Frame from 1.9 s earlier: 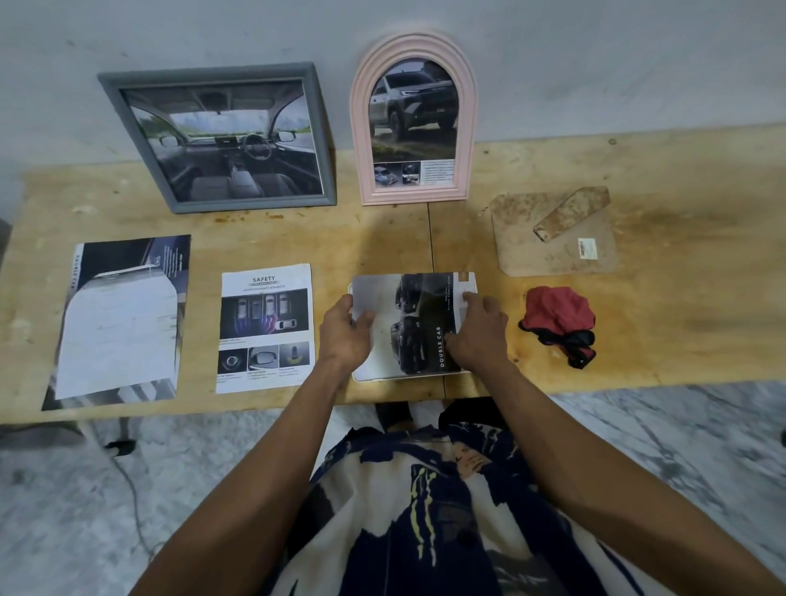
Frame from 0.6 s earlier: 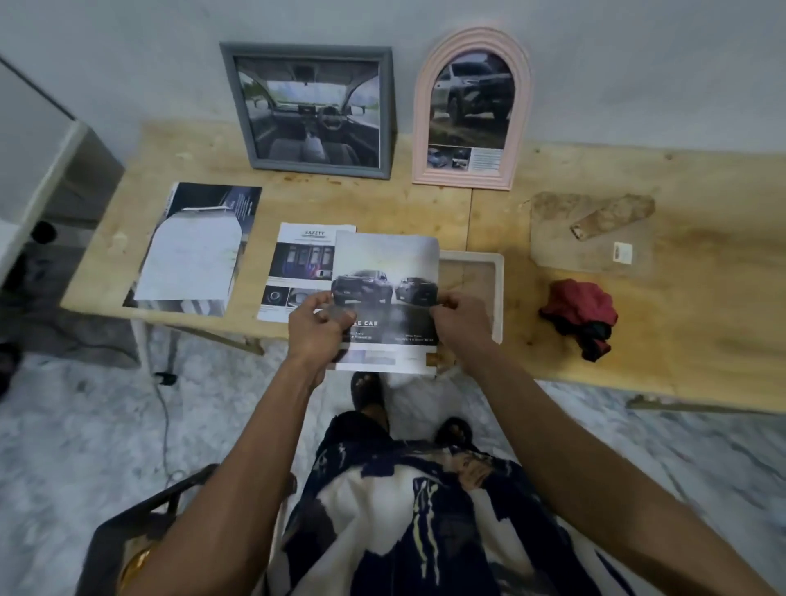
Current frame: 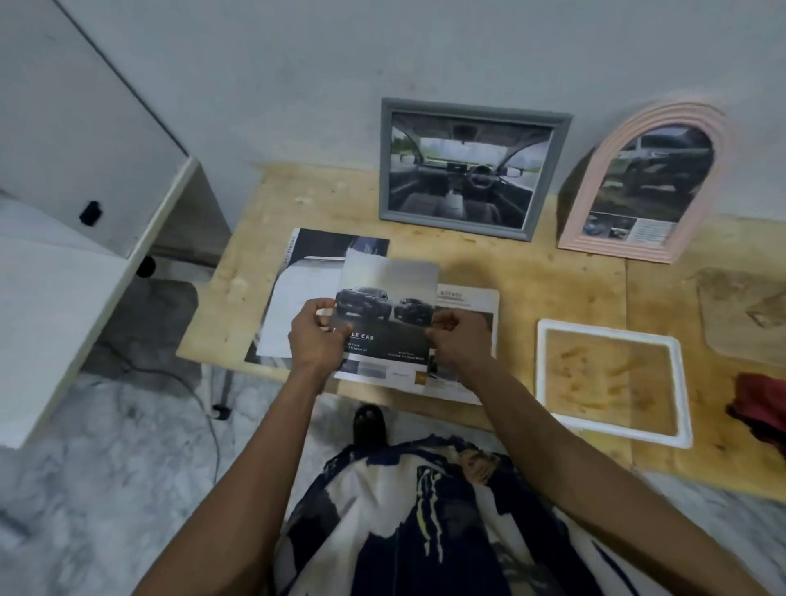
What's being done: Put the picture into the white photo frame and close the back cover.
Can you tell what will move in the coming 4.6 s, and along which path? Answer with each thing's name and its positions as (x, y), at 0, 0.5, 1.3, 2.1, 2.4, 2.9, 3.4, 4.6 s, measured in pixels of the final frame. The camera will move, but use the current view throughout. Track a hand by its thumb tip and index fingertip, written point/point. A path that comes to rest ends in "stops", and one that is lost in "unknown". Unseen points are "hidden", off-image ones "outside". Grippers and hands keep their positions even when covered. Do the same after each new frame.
Double Cab car brochure page: (386, 320) (329, 318) (336, 317) (325, 313) stops
picture sheet with yellow truck and Safety page on reverse: (464, 338) (464, 338) (447, 338) (458, 344) (468, 344) (496, 346) (546, 390) (620, 388)
left hand: (349, 328)/(337, 306) (290, 317)/(282, 302) (333, 313)/(328, 295) (429, 338)/(416, 330) (440, 345)/(433, 349) (481, 357)/(471, 344) (533, 418)/(536, 411) (567, 391)/(553, 369)
right hand: (429, 332)/(431, 323) (360, 324)/(352, 315) (413, 328)/(415, 319) (500, 357)/(500, 347) (512, 343)/(509, 339) (569, 363)/(588, 365) (606, 434)/(622, 410) (708, 411)/(702, 398)

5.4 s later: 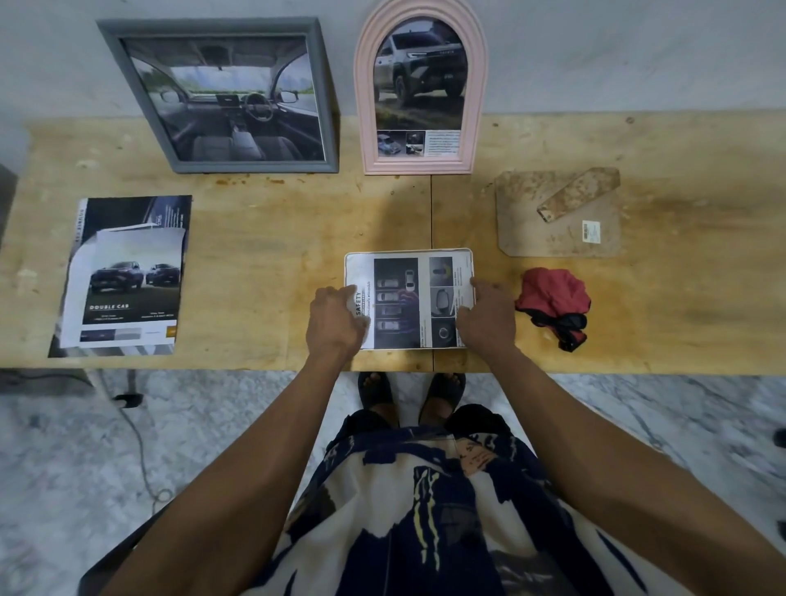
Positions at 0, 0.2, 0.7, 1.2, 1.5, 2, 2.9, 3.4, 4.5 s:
picture sheet with yellow truck and Safety page on reverse: (409, 300) (410, 301) (410, 300) (410, 302) (410, 302) (393, 305) stops
brown back cover with stand: (558, 214) (558, 214) (558, 214) (558, 214) (558, 214) (558, 214) (554, 214) (494, 233) (451, 301)
left hand: (366, 316)/(350, 287) (373, 325)/(351, 289) (373, 326)/(351, 287) (368, 323)/(351, 285) (383, 290)/(356, 257) (507, 232)/(479, 209) (534, 199)/(494, 200) (459, 226)/(433, 220) (348, 306)/(345, 298)
right hand: (467, 308)/(468, 283) (458, 317)/(461, 281) (453, 317)/(460, 279) (445, 320)/(462, 280) (466, 296)/(485, 264) (595, 231)/(607, 214) (612, 185)/(619, 197) (534, 202)/(558, 215) (473, 275)/(510, 275)

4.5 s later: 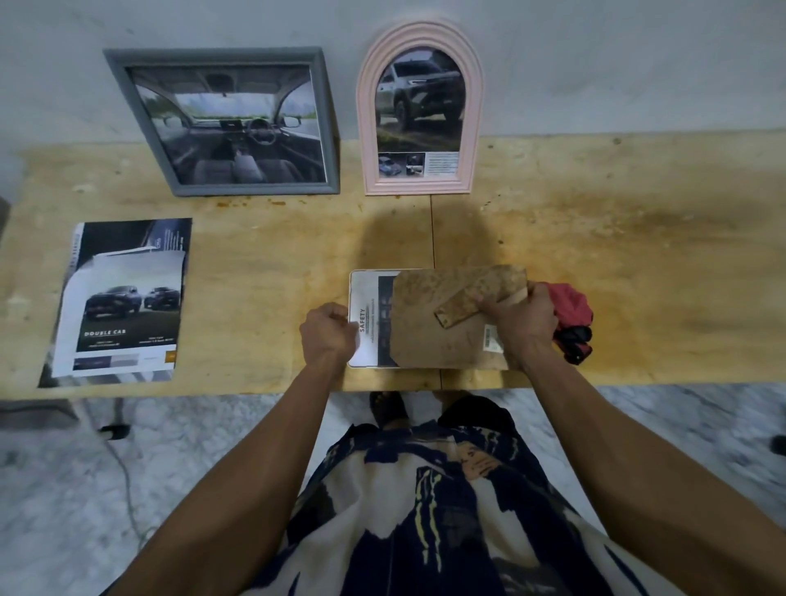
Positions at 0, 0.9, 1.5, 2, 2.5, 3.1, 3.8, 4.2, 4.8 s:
brown back cover with stand: (457, 317) (418, 319) stops
left hand: (353, 325)/(350, 317) (348, 324)/(351, 318) (391, 317)/(354, 292) (408, 341)/(378, 288) (409, 340)/(381, 291) (408, 339)/(382, 293) (392, 355)/(381, 292) (388, 347)/(349, 304) (359, 321)/(360, 314)
right hand: (478, 291)/(514, 290) (440, 295)/(479, 294) (441, 297)/(472, 268) (431, 322)/(446, 292) (429, 320)/(445, 292) (426, 320)/(446, 280) (440, 353)/(451, 302) (432, 334)/(444, 293) (415, 354)/(445, 293)

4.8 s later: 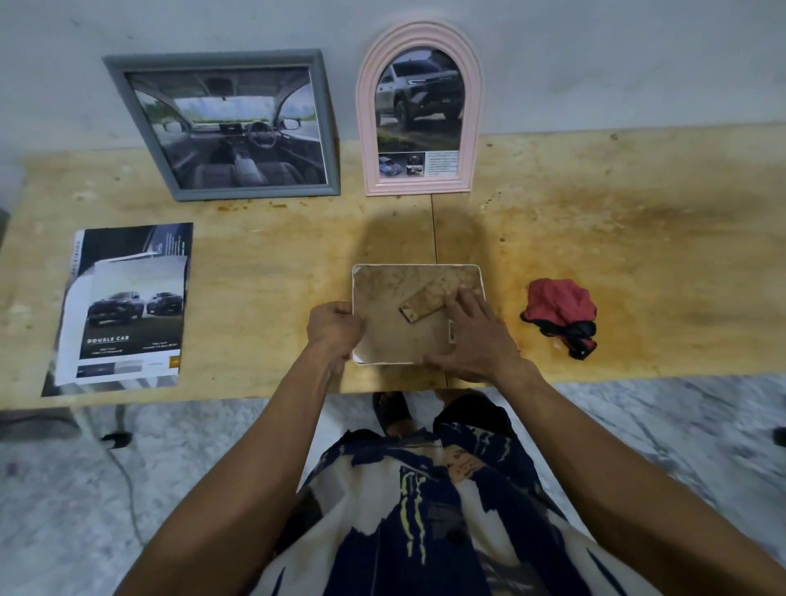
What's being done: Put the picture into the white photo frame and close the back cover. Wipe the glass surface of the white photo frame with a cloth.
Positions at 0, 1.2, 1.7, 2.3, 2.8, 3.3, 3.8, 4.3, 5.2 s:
white photo frame: (419, 313) (439, 285) (451, 292) stops
red and black cloth: (561, 313) (561, 313) (561, 313) (561, 313) (557, 302) (519, 258) (488, 252) (472, 252) (441, 315)
left hand: (363, 321)/(365, 314) (393, 296)/(402, 287) (410, 308)/(409, 294) (422, 315)/(411, 298) (408, 322)/(408, 316) (400, 289)/(388, 280) (404, 291)/(396, 264) stops
right hand: (420, 353)/(448, 291) (492, 269)/(486, 274) (503, 285)/(491, 289) (516, 290)/(515, 271) (532, 322)/(537, 296) (522, 246)/(515, 242) (478, 265)/(477, 251) (463, 269)/(462, 243) (429, 339)/(420, 334)

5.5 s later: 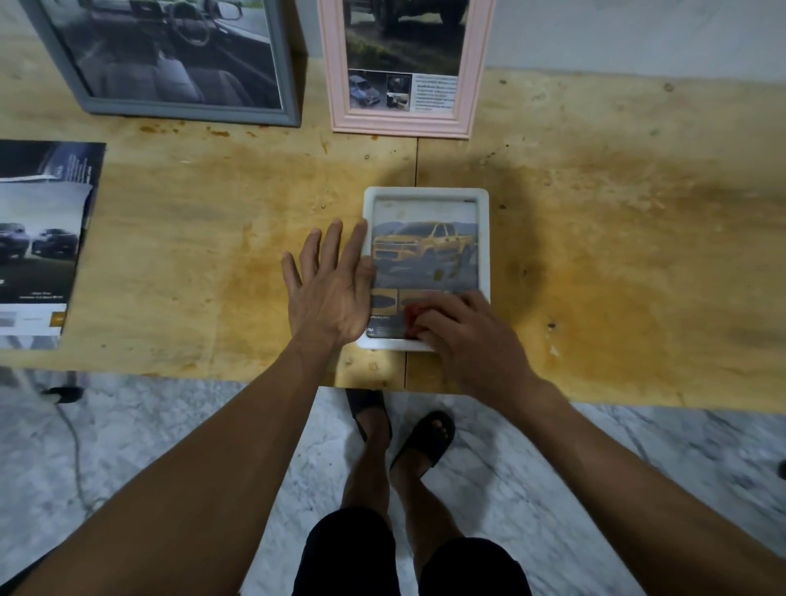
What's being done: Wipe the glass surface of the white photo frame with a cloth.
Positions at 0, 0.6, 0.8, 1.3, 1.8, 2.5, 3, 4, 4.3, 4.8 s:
red and black cloth: (426, 318) (429, 250) (428, 293) (451, 210) (443, 288) (458, 243) (403, 218) (386, 299) (441, 317) (545, 274)
right hand: (422, 329)/(420, 325) (417, 271)/(414, 256) (427, 323)/(419, 313) (447, 239)/(437, 212) (454, 327)/(437, 291) (478, 235)/(470, 217) (385, 250)/(384, 208) (384, 329)/(373, 305) (451, 349)/(447, 336) (562, 290)/(551, 272)

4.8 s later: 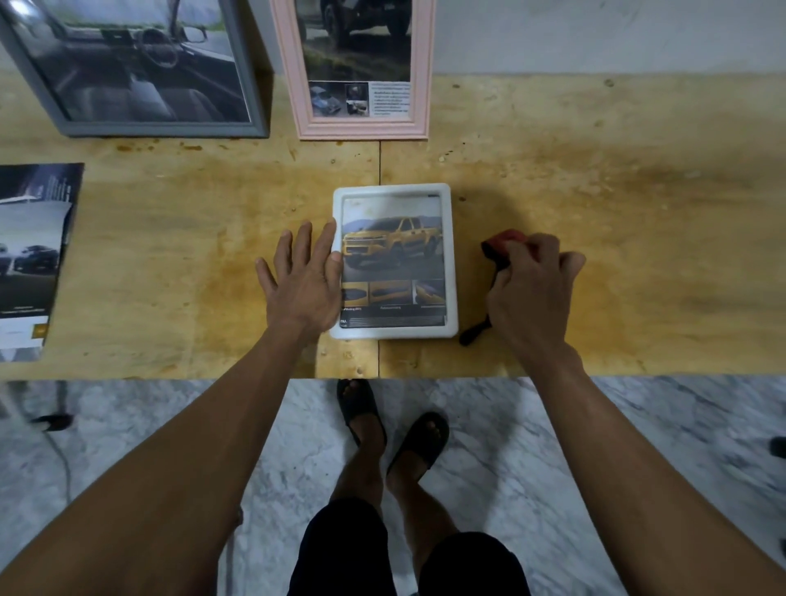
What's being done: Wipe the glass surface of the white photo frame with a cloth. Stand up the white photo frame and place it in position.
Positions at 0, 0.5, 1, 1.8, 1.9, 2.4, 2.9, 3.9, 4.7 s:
picture sheet with yellow truck and Safety page on reverse: (393, 261) (393, 261) (392, 262) (397, 250) (402, 246) (437, 201) (582, 130) (563, 32) (559, 36)
white photo frame: (393, 261) (393, 261) (392, 262) (397, 250) (402, 246) (437, 201) (581, 130) (563, 30) (559, 35)
red and black cloth: (505, 258) (524, 264) (531, 287) stops
left hand: (332, 254)/(327, 221) (334, 253)/(327, 220) (333, 256)/(324, 246) (329, 257)/(327, 236) (330, 256)/(326, 231) (338, 194)/(330, 152) (496, 115)/(485, 85) (507, 14)/(498, 25) (501, 17)/(492, 26)
right hand: (517, 269)/(509, 254) (503, 275)/(506, 244) (452, 263)/(453, 256) (462, 259)/(463, 248) (474, 255)/(474, 244) (549, 206)/(542, 188) (704, 111)/(681, 113) (644, 0)/(621, 32) (639, 5)/(619, 34)

